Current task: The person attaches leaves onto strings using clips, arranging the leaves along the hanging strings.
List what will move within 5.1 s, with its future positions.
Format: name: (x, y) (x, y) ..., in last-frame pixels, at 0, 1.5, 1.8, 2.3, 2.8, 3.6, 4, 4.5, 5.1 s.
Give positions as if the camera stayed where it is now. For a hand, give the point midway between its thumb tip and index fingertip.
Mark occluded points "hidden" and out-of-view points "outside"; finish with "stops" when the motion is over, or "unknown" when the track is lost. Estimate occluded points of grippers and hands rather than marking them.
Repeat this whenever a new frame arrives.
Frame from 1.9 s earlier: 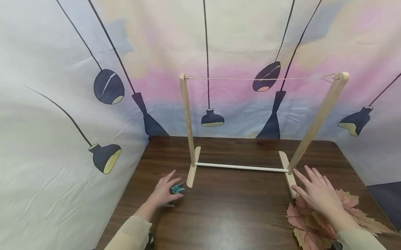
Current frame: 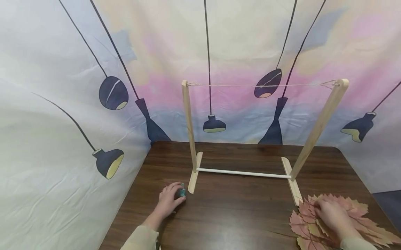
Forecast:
turquoise clothespin: (182, 192) (185, 190) (184, 189) (185, 190) (186, 187) (185, 186) (185, 184) (185, 185) (181, 190)
right hand: (311, 209) (316, 206) (315, 206) (317, 205) (320, 201) (316, 198) (313, 200) stops

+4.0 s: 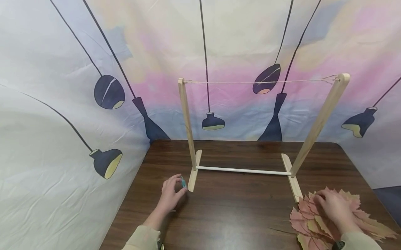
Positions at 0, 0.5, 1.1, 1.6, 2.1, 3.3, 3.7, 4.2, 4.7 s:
turquoise clothespin: (184, 183) (184, 184) (180, 189) (178, 187) (177, 185) (178, 179) (180, 177) (181, 173) (185, 167)
red-orange maple leaf: (341, 204) (344, 203) (343, 205) (346, 203) (340, 192) (321, 200) (316, 197) (302, 201) (289, 195)
left hand: (180, 186) (180, 187) (175, 191) (174, 189) (172, 185) (172, 178) (174, 176) (176, 172) (179, 166)
right hand: (313, 197) (313, 195) (311, 196) (315, 193) (306, 181) (296, 167) (295, 164) (285, 164) (276, 162)

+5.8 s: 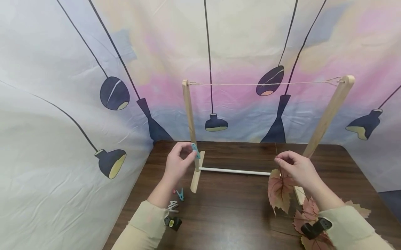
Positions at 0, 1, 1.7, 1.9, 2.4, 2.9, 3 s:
turquoise clothespin: (195, 151) (189, 118) (192, 99) (190, 98) (195, 88) (198, 84) (197, 81)
red-orange maple leaf: (281, 190) (266, 180) (253, 179) (249, 178) (242, 164) (233, 157) (232, 155)
left hand: (189, 149) (183, 118) (187, 96) (185, 95) (191, 85) (194, 79) (193, 76)
right hand: (272, 160) (264, 155) (250, 152) (247, 150) (236, 140) (227, 132) (225, 130)

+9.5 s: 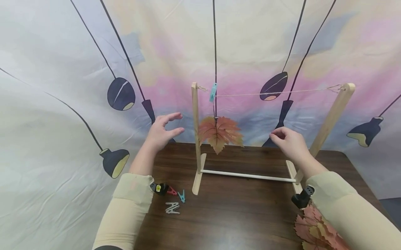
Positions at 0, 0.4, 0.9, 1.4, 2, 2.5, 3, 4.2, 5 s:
red-orange maple leaf: hidden hidden hidden hidden (320, 216) (320, 216) (320, 216) (320, 216) (336, 207)
left hand: (177, 121) (172, 136) (169, 154) (167, 170) (170, 181) (172, 187) (174, 190) (177, 194) (178, 192)
right hand: (267, 134) (271, 140) (276, 151) (276, 157) (281, 159) (285, 163) (291, 174) (308, 201) (307, 202)

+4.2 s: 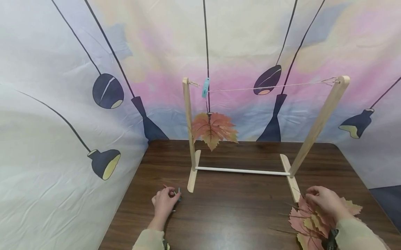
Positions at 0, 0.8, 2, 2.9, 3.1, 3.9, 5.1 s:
turquoise clothespin: (179, 193) (177, 190) (176, 178) (174, 172) (175, 169) (184, 153) (205, 135)
red-orange maple leaf: (335, 212) (337, 210) (342, 206) (332, 200) (324, 199) (306, 197) (299, 189)
left hand: (172, 193) (173, 191) (171, 179) (168, 172) (168, 167) (177, 148) (199, 131)
right hand: (302, 194) (301, 196) (306, 190) (291, 172) (286, 169) (274, 161) (266, 158)

